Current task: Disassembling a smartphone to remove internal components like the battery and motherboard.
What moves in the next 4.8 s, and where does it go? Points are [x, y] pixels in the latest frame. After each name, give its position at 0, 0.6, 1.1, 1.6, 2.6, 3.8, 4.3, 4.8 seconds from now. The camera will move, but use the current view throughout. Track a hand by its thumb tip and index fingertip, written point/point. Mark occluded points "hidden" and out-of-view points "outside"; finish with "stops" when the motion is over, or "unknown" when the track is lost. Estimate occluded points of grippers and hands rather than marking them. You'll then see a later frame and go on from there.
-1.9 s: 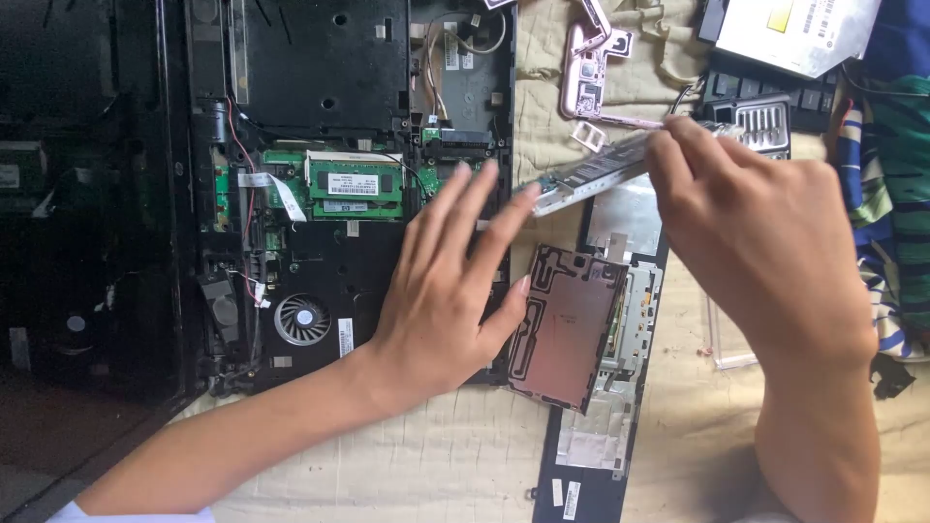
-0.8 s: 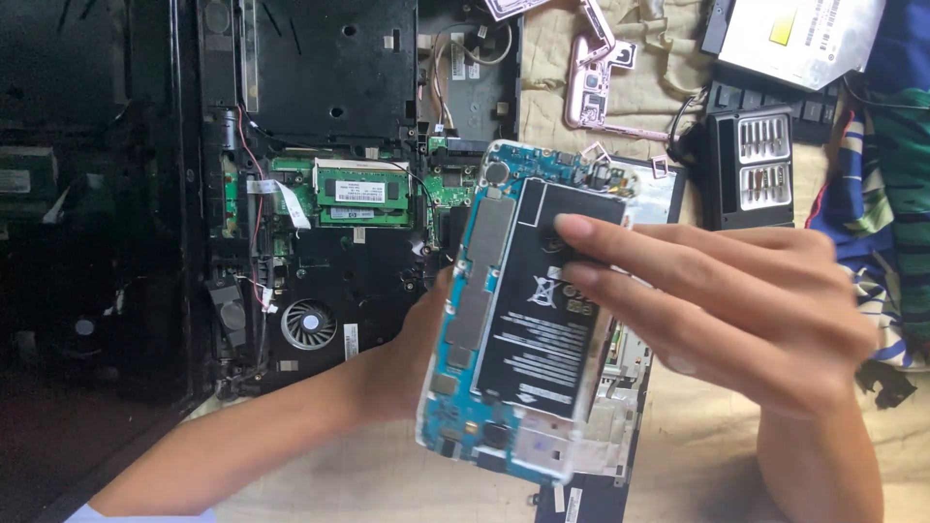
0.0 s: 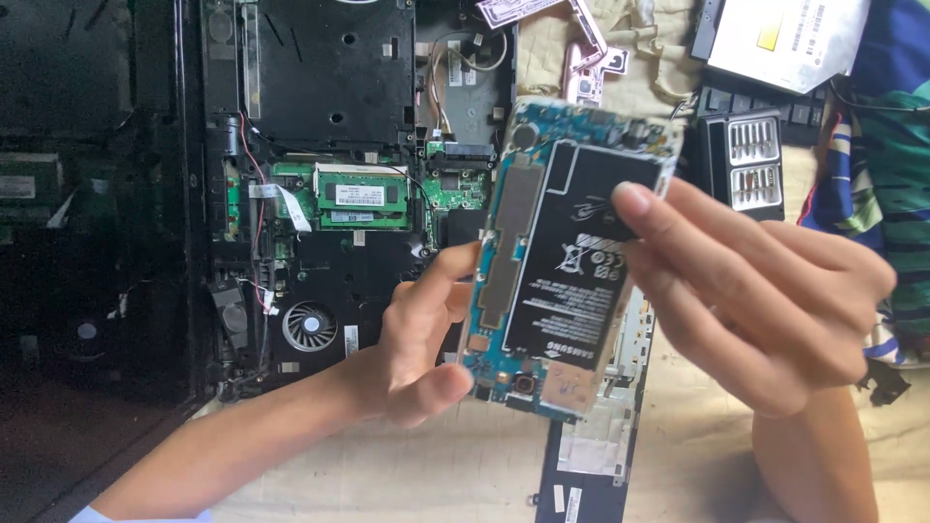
smartphone body with battery and blue motherboard: [567, 259] [486, 203] [480, 202] [474, 199] [481, 184] [485, 199] [485, 198] [497, 192]
pink Samsung back cover: [563, 336] [563, 336] [565, 353] [753, 265] [605, 284] stops
pink frame piece with camera cutouts: [586, 80] [586, 80] [586, 80] [586, 80] [586, 80] [571, 143] [641, 155] [539, 255]
small silver screwdriver: hidden hidden hidden hidden [912, 175] [662, 153] [712, 196] [642, 231]
left hand: [468, 366]/[511, 242] [479, 235]/[470, 185] [504, 262]/[465, 179] [481, 246]/[457, 178] [507, 252]/[461, 170] [480, 246]/[463, 178] [486, 246]/[462, 173] [494, 251]/[480, 173]
right hand: [629, 234]/[641, 265] [576, 332]/[597, 263] [571, 326]/[591, 290] [803, 280]/[804, 279] [822, 171]/[856, 181] [624, 147]/[606, 130] [668, 139]/[681, 152] [565, 226]/[568, 212]

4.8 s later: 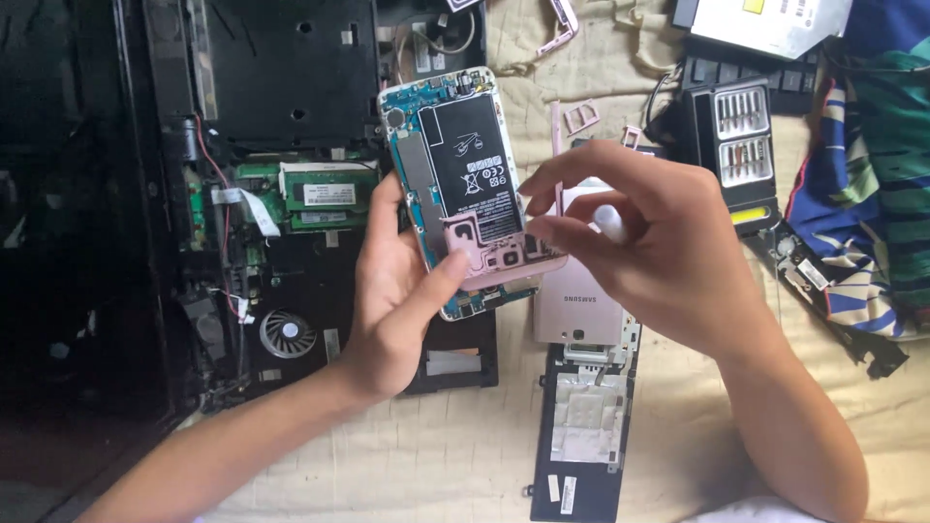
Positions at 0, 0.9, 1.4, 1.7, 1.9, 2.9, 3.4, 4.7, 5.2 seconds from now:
smartphone body with battery and blue motherboard: [458, 189] [453, 191] [447, 178] [458, 156] [484, 141] [448, 157] [497, 122] [416, 182] [417, 184]
pink frame piece with camera cutouts: [504, 253] [491, 277] [486, 272] [492, 257] [518, 250] [487, 262] [524, 251] [475, 269] [479, 269]
small silver screwdriver: [610, 222] [575, 242] [587, 226] [593, 225] [618, 215] [573, 251] [622, 239] [683, 200] [697, 173]
left hand: [457, 253]/[441, 169] [466, 268]/[442, 172] [467, 262]/[440, 178] [496, 278]/[464, 194] [495, 299]/[499, 233] [498, 279]/[486, 239] [467, 299]/[504, 323] [460, 259]/[440, 198] [434, 245]/[433, 192]
right hand: [531, 220]/[532, 207] [509, 256]/[529, 223] [531, 283]/[521, 192] [541, 260]/[528, 225] [566, 251]/[554, 200] [525, 294]/[509, 234] [564, 275]/[550, 199] [628, 220]/[631, 177] [580, 116]/[572, 94]

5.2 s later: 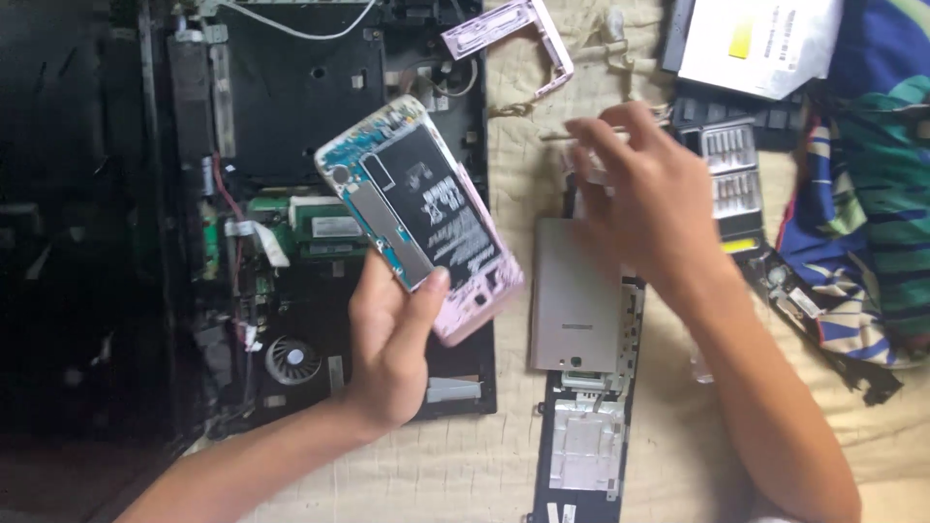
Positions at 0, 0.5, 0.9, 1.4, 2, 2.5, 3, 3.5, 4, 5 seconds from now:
smartphone body with battery and blue motherboard: [418, 218] [479, 284] [483, 279] [473, 262] [498, 283] [509, 292] [509, 300] [518, 298] [509, 297] [500, 344]
pink frame piece with camera cutouts: [478, 299] [472, 373] [480, 364] [485, 365] [486, 373] [489, 379] [493, 381] [503, 372] [491, 370] [505, 410]
pink L-shaped frame piece: [516, 29] [516, 53] [718, 88] [485, 269] [483, 261] [501, 264] [497, 246] [507, 246] [495, 250] [470, 299]
small silver screwdriver: [686, 208] [699, 183] [709, 162] [560, 276] [567, 280] [611, 248] [619, 239] [635, 211] [621, 215] [588, 275]
left hand: [435, 277]/[434, 224] [460, 298]/[454, 326] [464, 289]/[480, 300] [430, 275]/[490, 261] [485, 304]/[503, 275] [507, 324]/[507, 308] [508, 326]/[516, 298] [505, 333]/[525, 285] [468, 297]/[515, 269] [455, 283]/[491, 268]
right hand: [574, 150]/[567, 130] [548, 121]/[547, 108] [650, 131]/[658, 110] [563, 233]/[534, 198] [537, 258]/[534, 219] [552, 258]/[558, 227] [552, 239]/[559, 214] [567, 231]/[582, 205] [568, 235]/[559, 217] [519, 282]/[511, 276]

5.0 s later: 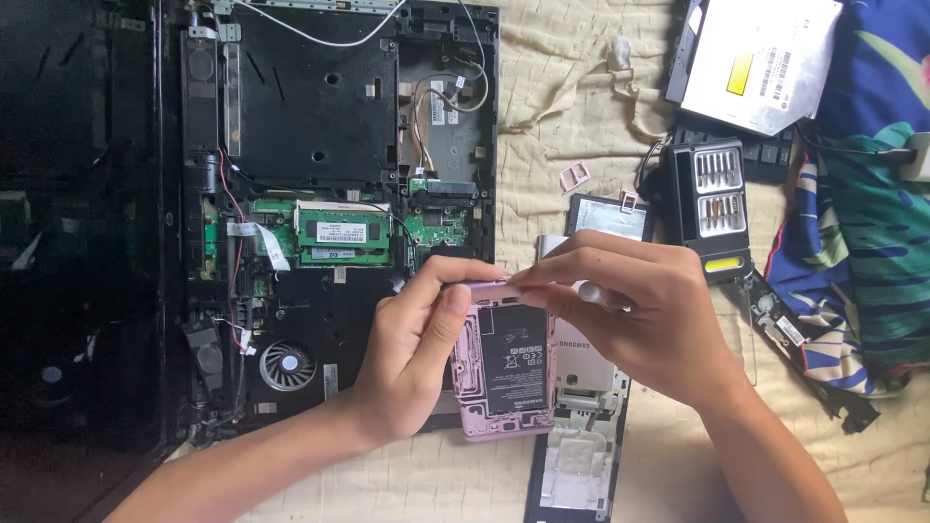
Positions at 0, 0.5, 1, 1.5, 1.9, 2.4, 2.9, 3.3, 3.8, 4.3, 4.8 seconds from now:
smartphone body with battery and blue motherboard: [506, 357] [515, 389] [487, 425] [475, 410] [491, 402] [473, 390] [505, 356] [508, 317] [538, 294] [481, 229] [472, 231]
pink frame piece with camera cutouts: [509, 424] [517, 440] hidden hidden hidden hidden hidden hidden [547, 373] [510, 320] [512, 312]
pink L-shaped frame piece: [482, 312] [490, 352] [479, 438] [467, 453] [499, 433] [481, 463] [505, 362] [508, 311] [509, 243] [447, 170] [430, 177]
small silver screwdriver: [597, 293] [628, 383] [633, 412] [639, 446] [644, 480] [637, 519] [657, 409] [614, 336] [679, 305] hidden hidden
left hand: [464, 295]/[498, 281] [465, 344]/[489, 323] [420, 469]/[489, 405] [419, 488]/[489, 409] [433, 478]/[494, 397] [475, 494]/[501, 423] [467, 370]/[493, 334] [447, 341]/[483, 308] [491, 351]/[521, 324] [468, 288]/[490, 268] [473, 282]/[462, 216]
right hand: [527, 296]/[521, 291] [539, 363]/[540, 349] [584, 507]/[530, 452] [588, 492]/[522, 425] [537, 438]/[525, 384] [526, 455]/[515, 417] [562, 361]/[563, 338] [552, 327]/[565, 328] [613, 274]/[615, 291] [582, 304]/[595, 258] [530, 349]/[573, 239]

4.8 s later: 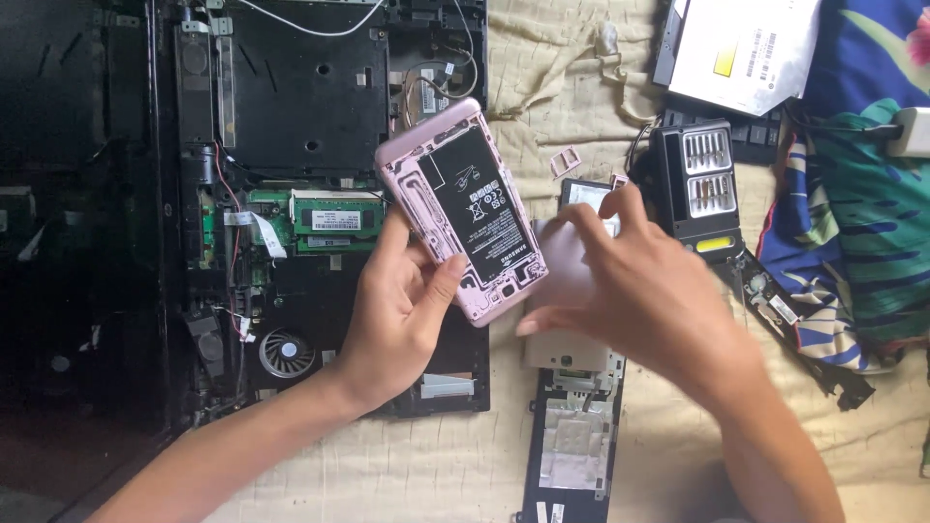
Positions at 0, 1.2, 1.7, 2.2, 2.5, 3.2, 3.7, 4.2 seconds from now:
smartphone body with battery and blue motherboard: [462, 212] [508, 263] [525, 295] [523, 290] [523, 289] [529, 289] [531, 300] [534, 293]
pink Samsung back cover: [567, 295] hidden [525, 340] [517, 320] [512, 323] [515, 321] [512, 335] [531, 334]
pink frame piece with camera cutouts: [503, 291] [515, 344] hidden hidden hidden hidden hidden hidden
pink L-shaped frame piece: [418, 160] [486, 207] [517, 213] [512, 210] [519, 206] [528, 210] [527, 218] [536, 213]
small silver screwdriver: hidden hidden [573, 277] [568, 268] [593, 260] [596, 256] [616, 278] [646, 228]
left hand: [464, 262]/[452, 198] [497, 310]/[487, 239] [502, 320]/[525, 254] [514, 341]/[511, 238] [512, 334]/[512, 241] [501, 313]/[516, 237] [507, 315]/[510, 244] [495, 307]/[511, 242]
right hand: [524, 331]/[564, 222] [560, 315]/[617, 170] [493, 301]/[556, 177] [488, 292]/[534, 182] [513, 275]/[555, 186] [540, 263]/[556, 201] [550, 261]/[557, 216] [575, 242]/[557, 213]

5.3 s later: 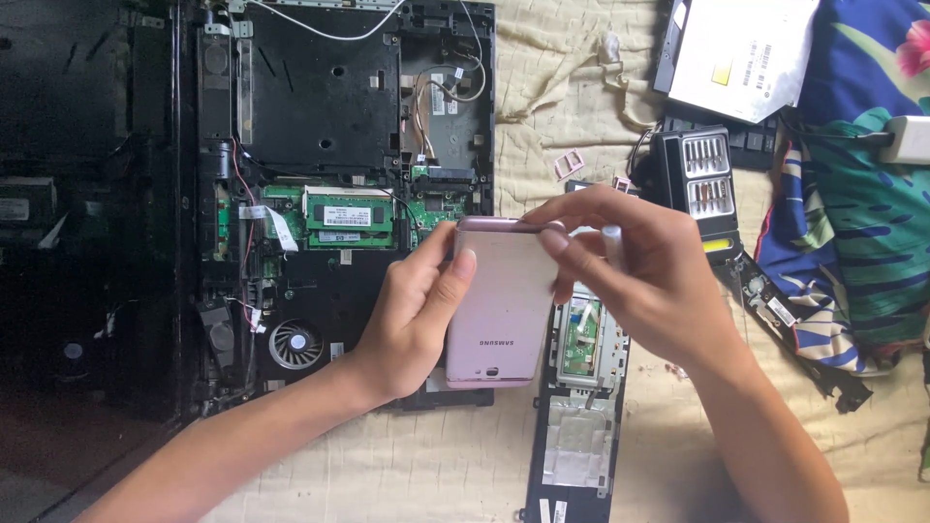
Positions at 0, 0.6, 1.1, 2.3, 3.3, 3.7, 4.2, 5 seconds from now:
smartphone body with battery and blue motherboard: [501, 302] [487, 313] [489, 316] [499, 317] [478, 298] [483, 294] [548, 234] [529, 229]
pink Samsung back cover: [501, 307] [487, 317] [489, 321] [499, 323] [478, 304] [483, 299] [550, 242] [532, 239]
pink L-shaped frame piece: [506, 225] [487, 234] [487, 238] [496, 245] [479, 222] [477, 216] [543, 148] [525, 155]
small silver screwdriver: [613, 244] [593, 254] [581, 262] hidden [567, 278] [572, 282] [664, 238] [622, 229]
left hand: [468, 258]/[491, 264] [447, 238]/[473, 282] [447, 237]/[432, 293] [459, 255]/[439, 304] [432, 235]/[432, 283] [438, 237]/[460, 252] [514, 323]/[516, 311] [523, 337]/[525, 302]
right hand: [548, 242]/[532, 228] [523, 263]/[523, 253] [514, 263]/[514, 253] [530, 252]/[527, 254] [506, 303]/[536, 292] [515, 290]/[536, 313] [602, 224]/[608, 243] [579, 226]/[581, 241]

